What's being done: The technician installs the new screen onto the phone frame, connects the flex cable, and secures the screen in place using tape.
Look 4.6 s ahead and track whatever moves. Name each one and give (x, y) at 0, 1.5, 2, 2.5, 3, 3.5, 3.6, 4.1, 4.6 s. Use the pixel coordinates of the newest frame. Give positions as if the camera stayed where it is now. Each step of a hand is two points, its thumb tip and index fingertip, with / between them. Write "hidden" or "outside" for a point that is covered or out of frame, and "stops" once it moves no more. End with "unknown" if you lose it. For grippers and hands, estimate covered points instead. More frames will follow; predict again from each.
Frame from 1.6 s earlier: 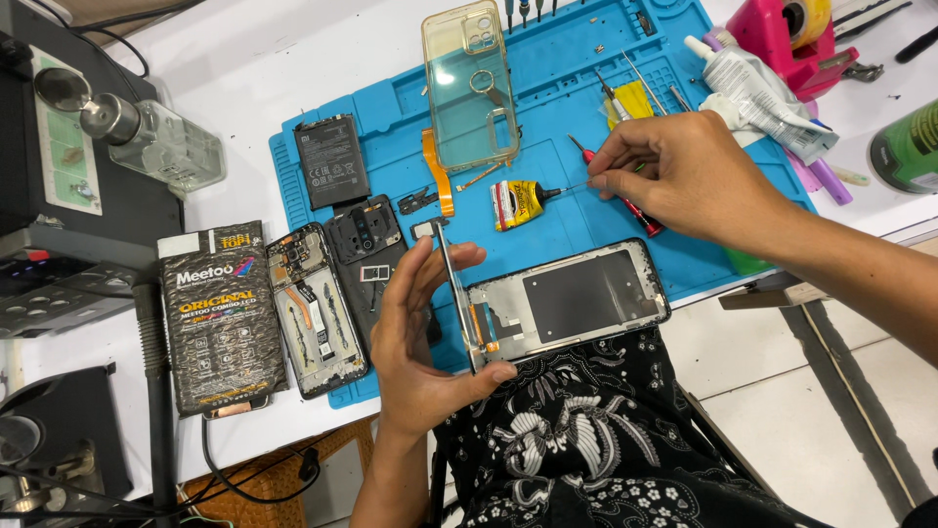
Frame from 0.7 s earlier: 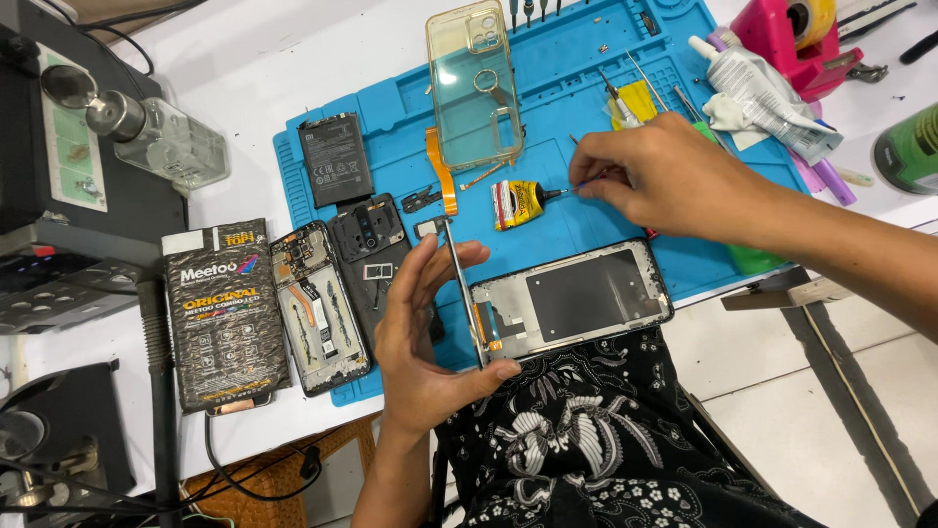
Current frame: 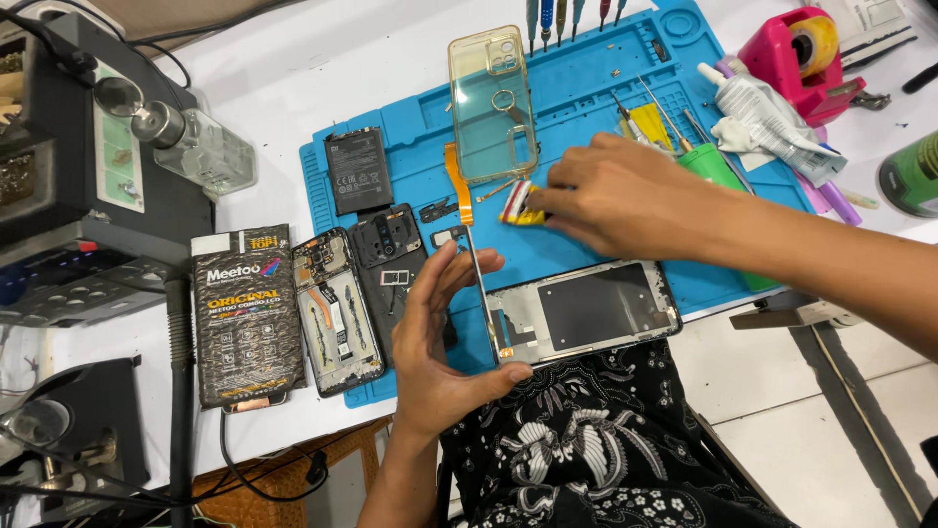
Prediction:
new black phone screen: (482, 298) (609, 313) (575, 315) (551, 318) stops
yellow glue tube: (523, 204) (583, 164) stops
clear printed protective film: hidden (596, 314) (571, 316) (546, 318) stops
left hand: (529, 370)/(450, 244) (614, 365)/(570, 241) (497, 369)/(450, 287) (493, 395)/(470, 335) (510, 402)/(477, 330) (507, 396)/(476, 332) (507, 394)/(476, 330) (505, 385)/(476, 331) (500, 385)/(479, 332)
right hand: (555, 225)/(529, 201) (629, 388)/(627, 304) (628, 351)/(589, 295) (619, 350)/(576, 289) stops

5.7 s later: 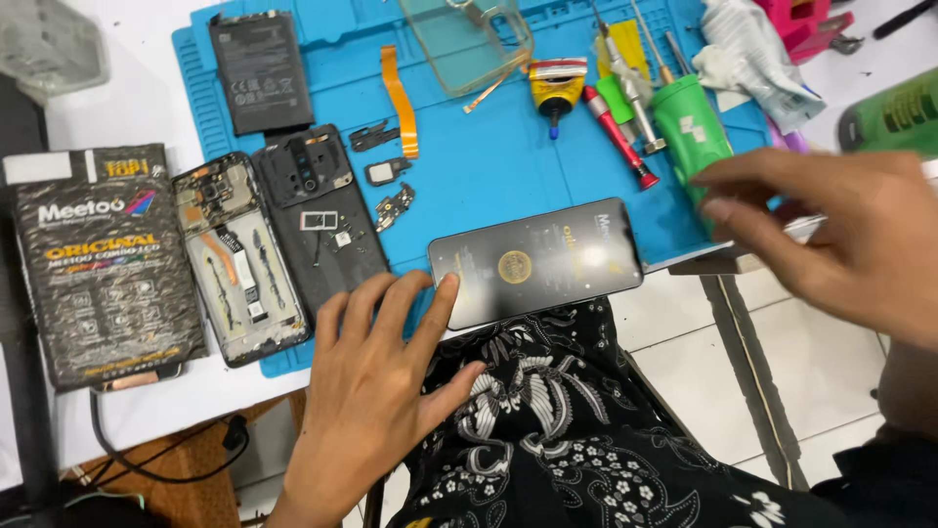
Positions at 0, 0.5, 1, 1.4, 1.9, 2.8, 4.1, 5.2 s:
new black phone screen: (535, 264) (539, 263) (545, 259) (549, 261) (546, 303) (562, 282) (566, 318) (561, 275)
silver phone frame: hidden (538, 267) (545, 264) (549, 266) (544, 288) (562, 282) (566, 318) (561, 275)
clear printed protective film: (535, 264) (534, 262) (539, 257) (543, 258) (537, 304) (556, 277) (556, 312) (568, 288)
left hand: (479, 362)/(451, 286) (475, 367)/(454, 287) (478, 371)/(453, 287) (493, 371)/(455, 288) (435, 327)/(369, 252) (481, 334)/(479, 338) (581, 240)/(566, 173) (565, 307)/(561, 318)
right hand: (713, 215)/(693, 185) (672, 261)/(634, 235) (600, 250)/(584, 254) (606, 258)/(577, 250) (643, 325)/(644, 324) (640, 252)/(618, 213) (549, 303)/(529, 280) (598, 230)/(584, 257)

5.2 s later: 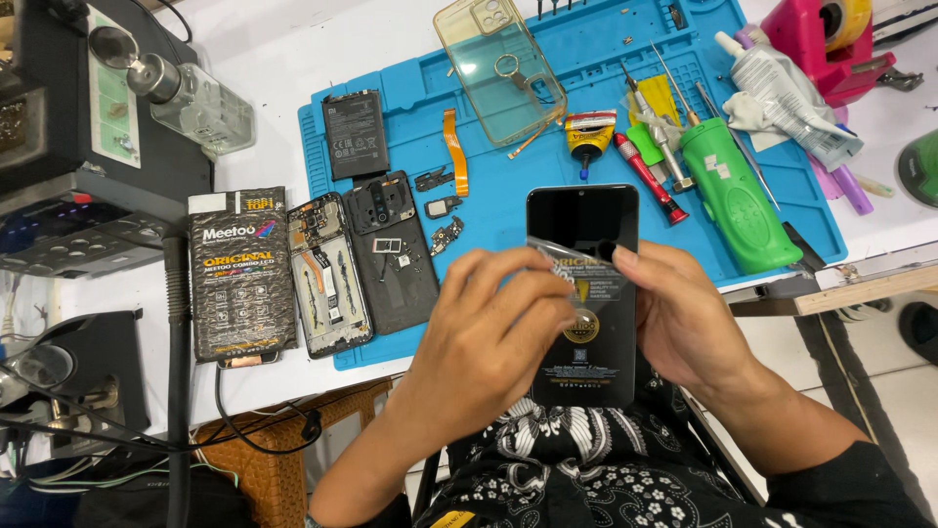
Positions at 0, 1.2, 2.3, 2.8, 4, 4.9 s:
new black phone screen: (583, 293) (659, 222) (571, 328) (602, 318) (583, 319) (571, 343)
silver phone frame: (583, 293) (659, 222) (571, 328) (602, 318) (583, 319) (571, 343)
clear printed protective film: (580, 301) (233, 284) stops
crumpled white tissue: (749, 113) (749, 113) (749, 113) (749, 113) (767, 91) (648, 249)
left hand: (564, 309)/(562, 320) (157, 238)/(185, 225) (552, 290)/(546, 266) (594, 270)/(592, 245) (569, 267)/(563, 247) (577, 296)/(571, 289)
right hand: (618, 255)/(606, 278) (724, 236)/(705, 186) (604, 308)/(590, 328) (920, 286)/(874, 296) (795, 114)/(796, 124) (639, 278)/(668, 261)

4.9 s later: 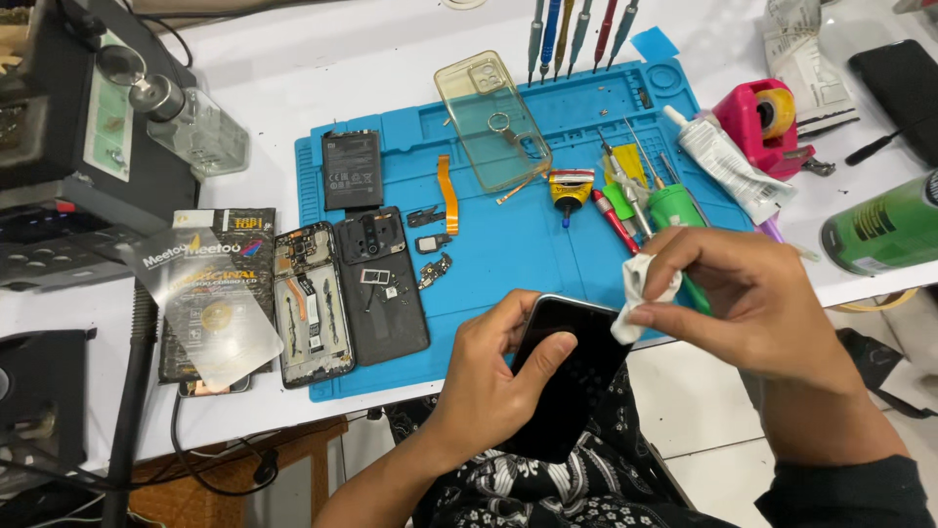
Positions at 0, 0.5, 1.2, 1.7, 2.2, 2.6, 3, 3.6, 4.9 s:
new black phone screen: (564, 378) (568, 396) (538, 387) (486, 385) (455, 390) (442, 388) (453, 383) (461, 383) (504, 425)
silver phone frame: (564, 378) (568, 396) (538, 387) (486, 385) (455, 390) (442, 388) (453, 383) (461, 383) (504, 425)
crumpled white tissue: (639, 293) (608, 319) (586, 274) (573, 263) stops
pink tape dispenser: (762, 126) (762, 126) (762, 126) (757, 117) (606, 181) (487, 278) stops
small clear tape strip: hidden hidden hidden hidden hidden hidden (565, 286) (581, 294) (498, 376)
left hand: (572, 334)/(563, 327) (580, 357)/(580, 341) (543, 341)/(537, 339) (486, 343)/(484, 338) (446, 351)/(445, 337) (430, 348)/(427, 341) (444, 346)/(437, 342) (450, 346)/(442, 341) (515, 394)/(512, 379)
right hand: (628, 320)/(655, 305) (581, 327)/(583, 319) (587, 292)/(591, 272) (748, 104)/(794, 102) (580, 216)/(603, 150) (501, 302)/(506, 219) (567, 288)/(563, 285) (583, 298)/(604, 325) (502, 385)/(541, 352)

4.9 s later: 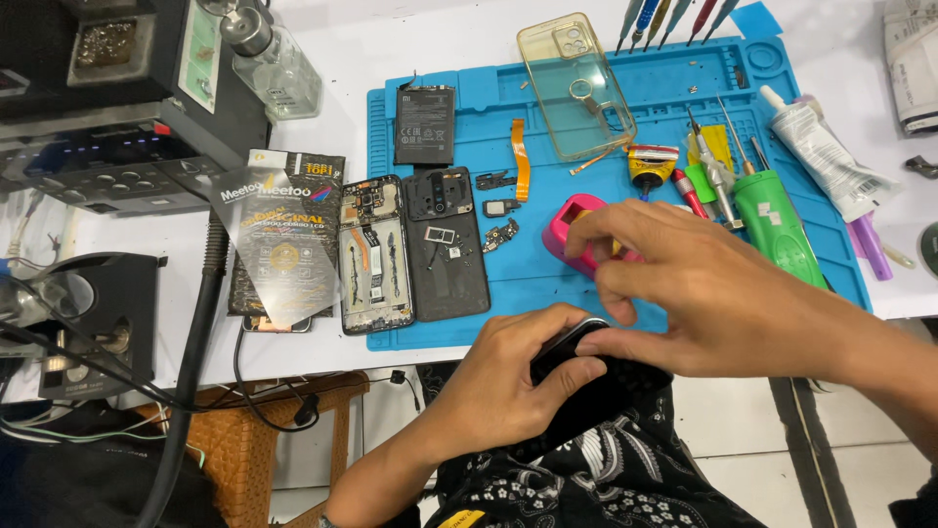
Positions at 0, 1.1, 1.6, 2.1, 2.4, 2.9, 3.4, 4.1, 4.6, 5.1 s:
new black phone screen: (586, 389) (606, 342) (611, 338) (559, 313) (557, 306) (552, 303) (565, 322) (594, 368) (614, 349) (584, 314)
silver phone frame: (586, 389) (606, 342) (611, 338) (559, 313) (557, 306) (552, 303) (565, 322) (594, 368) (614, 349) (584, 314)
small clear tape strip: (583, 340) hidden hidden (519, 233) (516, 221) (510, 217) hidden hidden hidden hidden
small clear tape strip: hidden hidden hidden hidden (639, 259) (658, 268) (700, 263) (683, 328) hidden hidden
left hand: (604, 359)/(595, 345) (613, 331)/(601, 302) (613, 327)/(595, 279) (564, 315)/(559, 267) (563, 303)/(556, 260) (558, 299)/(552, 259) (572, 321)/(560, 264) (596, 378)/(595, 330) (614, 366)/(594, 308) (593, 317)/(565, 271)
right hand: (586, 349)/(634, 320) (609, 376)/(648, 294) (656, 319)/(654, 310) (653, 251)/(650, 257) (642, 257)/(638, 263) (656, 272)/(664, 292) (718, 266)/(704, 276) (682, 328)/(704, 338) (637, 334)/(623, 324) (740, 269)/(697, 194)

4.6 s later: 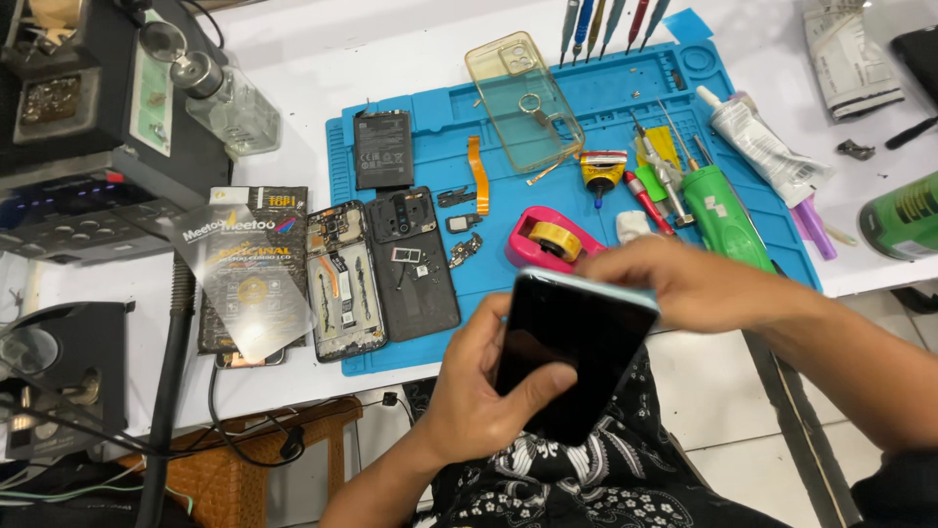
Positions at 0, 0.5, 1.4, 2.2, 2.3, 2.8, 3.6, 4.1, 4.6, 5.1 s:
new black phone screen: (572, 355) (542, 323) (505, 275) (499, 268) (499, 271) (508, 278) (535, 313) (507, 274) (559, 307) (532, 301)
silver phone frame: (572, 355) (542, 323) (505, 275) (499, 268) (499, 271) (508, 278) (535, 313) (507, 274) (559, 307) (532, 301)
crumpled white tissue: (633, 226) (633, 226) (637, 246) (617, 344) (610, 344) (593, 322) (660, 198) (596, 324) (612, 248) (650, 243)
small clear tape strip: hidden hidden (442, 213) (423, 206) (423, 209) (439, 225) (475, 237) (433, 213) (501, 241) (476, 239)
small clear tape strip: hidden hidden (494, 183) (478, 170) (480, 174) (503, 190) (539, 220) (487, 180) (565, 220) (537, 213)
left hand: (568, 372)/(549, 317) (549, 325)/(521, 283) (523, 311)/(493, 248) (538, 309)/(490, 243) (541, 310)/(491, 251) (549, 322)/(506, 264) (563, 354)/(520, 274) (540, 310)/(498, 244) (591, 345)/(547, 270) (561, 343)/(528, 275)
right hand: (594, 337)/(581, 329) (669, 269)/(630, 200) (653, 253)/(645, 220) (604, 352)/(606, 338) (598, 348)/(599, 340) (586, 316)/(601, 319) (663, 182)/(659, 204) (582, 330)/(599, 297) (597, 226)/(603, 231) (658, 226)/(650, 233)

